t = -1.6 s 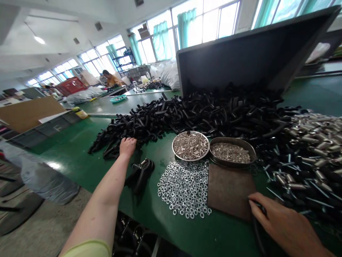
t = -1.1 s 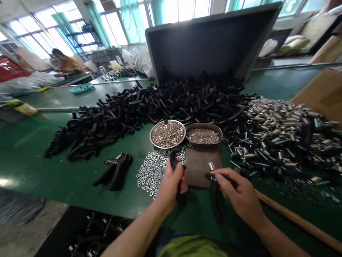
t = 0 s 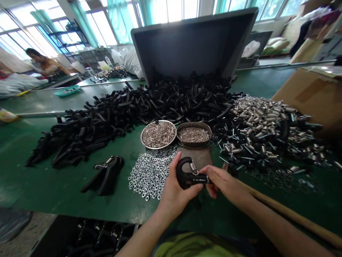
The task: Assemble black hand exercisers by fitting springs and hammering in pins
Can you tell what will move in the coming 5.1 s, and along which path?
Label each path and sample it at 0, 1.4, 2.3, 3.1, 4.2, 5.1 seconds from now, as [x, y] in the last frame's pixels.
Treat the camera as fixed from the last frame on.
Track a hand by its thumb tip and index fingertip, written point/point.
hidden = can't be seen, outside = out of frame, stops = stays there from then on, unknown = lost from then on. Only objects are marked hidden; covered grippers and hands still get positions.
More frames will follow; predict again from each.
black exerciser handle with spring: [199, 186] [195, 183] [195, 183] [195, 183] [195, 185] [185, 172]
black hooked handle: [182, 182] [181, 178] [181, 178] [182, 173] [181, 176] [200, 175]
wooden-handled hammer: [281, 210] [281, 210] [281, 210] [271, 204] [242, 196] [247, 184]
left hand: [201, 186]/[181, 155] [157, 137]/[158, 139] [161, 135]/[159, 136] [189, 167]/[188, 169] [184, 177]/[183, 175] [204, 183]/[201, 171]
right hand: [203, 169]/[199, 177] [166, 137]/[165, 139] [196, 155]/[192, 156] [235, 185]/[238, 181] [222, 183]/[212, 171] [208, 143]/[207, 145]

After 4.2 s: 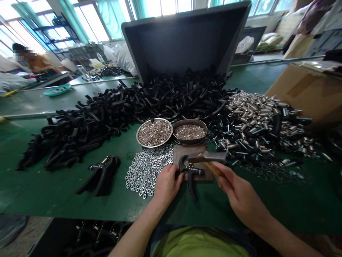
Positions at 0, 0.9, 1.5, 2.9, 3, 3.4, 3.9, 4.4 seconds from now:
black exerciser handle with spring: [192, 181] [182, 169] stops
black hooked handle: [178, 173] [196, 171] [199, 175] [199, 174] [200, 174] [200, 174] [198, 174] [197, 174]
wooden-handled hammer: [235, 190] [239, 178] stops
left hand: [181, 174]/[180, 172] [200, 179]/[197, 168] [184, 134]/[184, 134] [182, 154]/[179, 155] [182, 158]/[178, 158] [185, 158]/[182, 160] stops
right hand: [218, 178]/[208, 167] [204, 139]/[203, 141] [196, 131]/[193, 132] [196, 151]/[195, 152] stops

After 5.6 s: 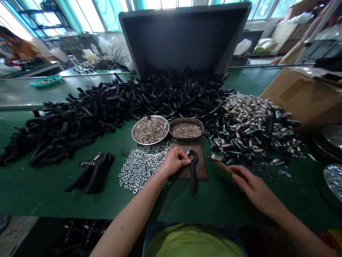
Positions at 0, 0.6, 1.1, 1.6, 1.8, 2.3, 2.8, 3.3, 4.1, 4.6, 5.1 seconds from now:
black exerciser handle with spring: [179, 171] [178, 172] [180, 169] [181, 164] [181, 164] [166, 159] [81, 175] [75, 177] stops
black hooked handle: [193, 171] [193, 170] [194, 171] [194, 170] [195, 172] [177, 162] [91, 172] stops
wooden-handled hammer: [248, 183] [228, 161] [234, 178] [241, 182] [233, 185] [229, 173] [238, 177] [250, 183] stops
black exerciser handle: hidden hidden hidden hidden hidden hidden hidden hidden [167, 143] [140, 165] [155, 173]
left hand: [189, 162]/[188, 161] [189, 161]/[187, 161] [188, 162]/[186, 156] [182, 169]/[181, 167] [182, 170]/[181, 168] [166, 161]/[164, 160] [89, 156]/[88, 158] [188, 104]/[185, 99] [176, 149]/[171, 140] [150, 160]/[147, 159] [151, 177]/[155, 177]
right hand: [233, 174]/[228, 169] [216, 154]/[209, 141] [220, 163]/[211, 151] [221, 169]/[210, 153] [213, 171]/[200, 158] [218, 165]/[213, 153] unknown

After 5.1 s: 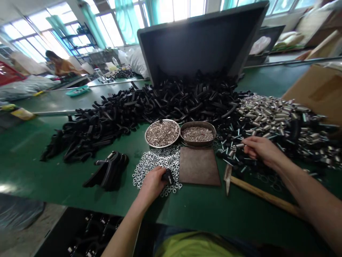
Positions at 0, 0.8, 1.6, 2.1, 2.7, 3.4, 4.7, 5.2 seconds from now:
black exerciser handle: [166, 176] [158, 167] [179, 173] [183, 175] [184, 175] [198, 193] [209, 193] [201, 192]
steel coil spring: [240, 146] [238, 140] [207, 173] [206, 175] [205, 175] [210, 168] [214, 171] [212, 173]
left hand: [162, 180]/[166, 180] [172, 168]/[167, 165] [196, 177]/[192, 171] [200, 182]/[196, 176] [202, 181]/[198, 176] [211, 182]/[205, 184] [210, 174]/[217, 188] [208, 176]/[210, 186]
right hand: [241, 141]/[243, 146] [235, 142]/[236, 142] [203, 179]/[204, 172] [204, 180]/[204, 171] [202, 181]/[203, 171] [210, 173]/[205, 164] [214, 179]/[211, 179] [217, 165]/[213, 166]

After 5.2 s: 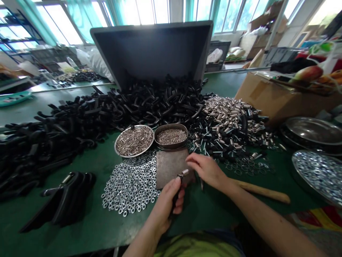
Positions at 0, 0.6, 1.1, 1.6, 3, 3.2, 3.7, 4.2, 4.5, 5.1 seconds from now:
black exerciser handle: [176, 194] [166, 191] [165, 190] hidden [167, 179] [168, 178] [168, 179] [168, 181] [169, 180] [166, 185]
steel coil spring: [184, 173] [158, 169] [158, 169] hidden [173, 165] [173, 166] [173, 166] [173, 166] [173, 165] [166, 161]
adjusting screw with black knob: hidden [180, 168] [172, 177] [172, 177] [173, 180] [173, 181] [173, 181] [173, 181] [173, 181] [158, 171]
left hand: [180, 177]/[185, 186] [162, 170]/[164, 177] [161, 173]/[163, 176] unknown
right hand: [189, 163]/[186, 166] [186, 168]/[179, 165] [171, 177]/[172, 178] [174, 173]/[169, 168] [146, 140]/[144, 142] [167, 158]/[164, 162] [168, 174]/[166, 176] [174, 141]/[172, 141] [173, 138]/[173, 139] [171, 168]/[171, 168]

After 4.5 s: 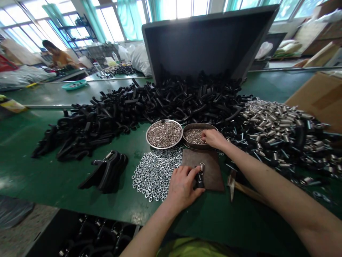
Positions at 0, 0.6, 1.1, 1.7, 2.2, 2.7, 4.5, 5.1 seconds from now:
wooden-handled hammer: [256, 196] [256, 196] [256, 196] [292, 216] [261, 202] [262, 206] [272, 203] [272, 203]
black exerciser handle: [196, 181] [197, 186] [195, 174] [195, 182] [195, 180] [196, 180] [219, 195] [215, 207]
steel coil spring: [202, 167] [198, 161] [203, 160] [206, 172] [206, 172] [206, 171] hidden [209, 172]
adjusting screw with black knob: [201, 183] [190, 170] [201, 174] [202, 186] [202, 185] [202, 185] [219, 179] [229, 190]
black hooked handle: hidden hidden hidden hidden hidden hidden [69, 148] [190, 190]
left hand: [203, 190]/[200, 168] [186, 165]/[197, 169] [204, 179]/[200, 163] [202, 193]/[196, 174] [203, 193]/[197, 174] [203, 193]/[196, 174] [100, 127]/[100, 128] [207, 198]/[198, 182]
right hand: [203, 139]/[202, 139] [205, 170]/[205, 171] [206, 169]/[204, 169] [243, 191]/[245, 185] [236, 181]/[223, 169] [229, 183]/[220, 174] [216, 175]/[215, 177] [214, 179]/[208, 183]

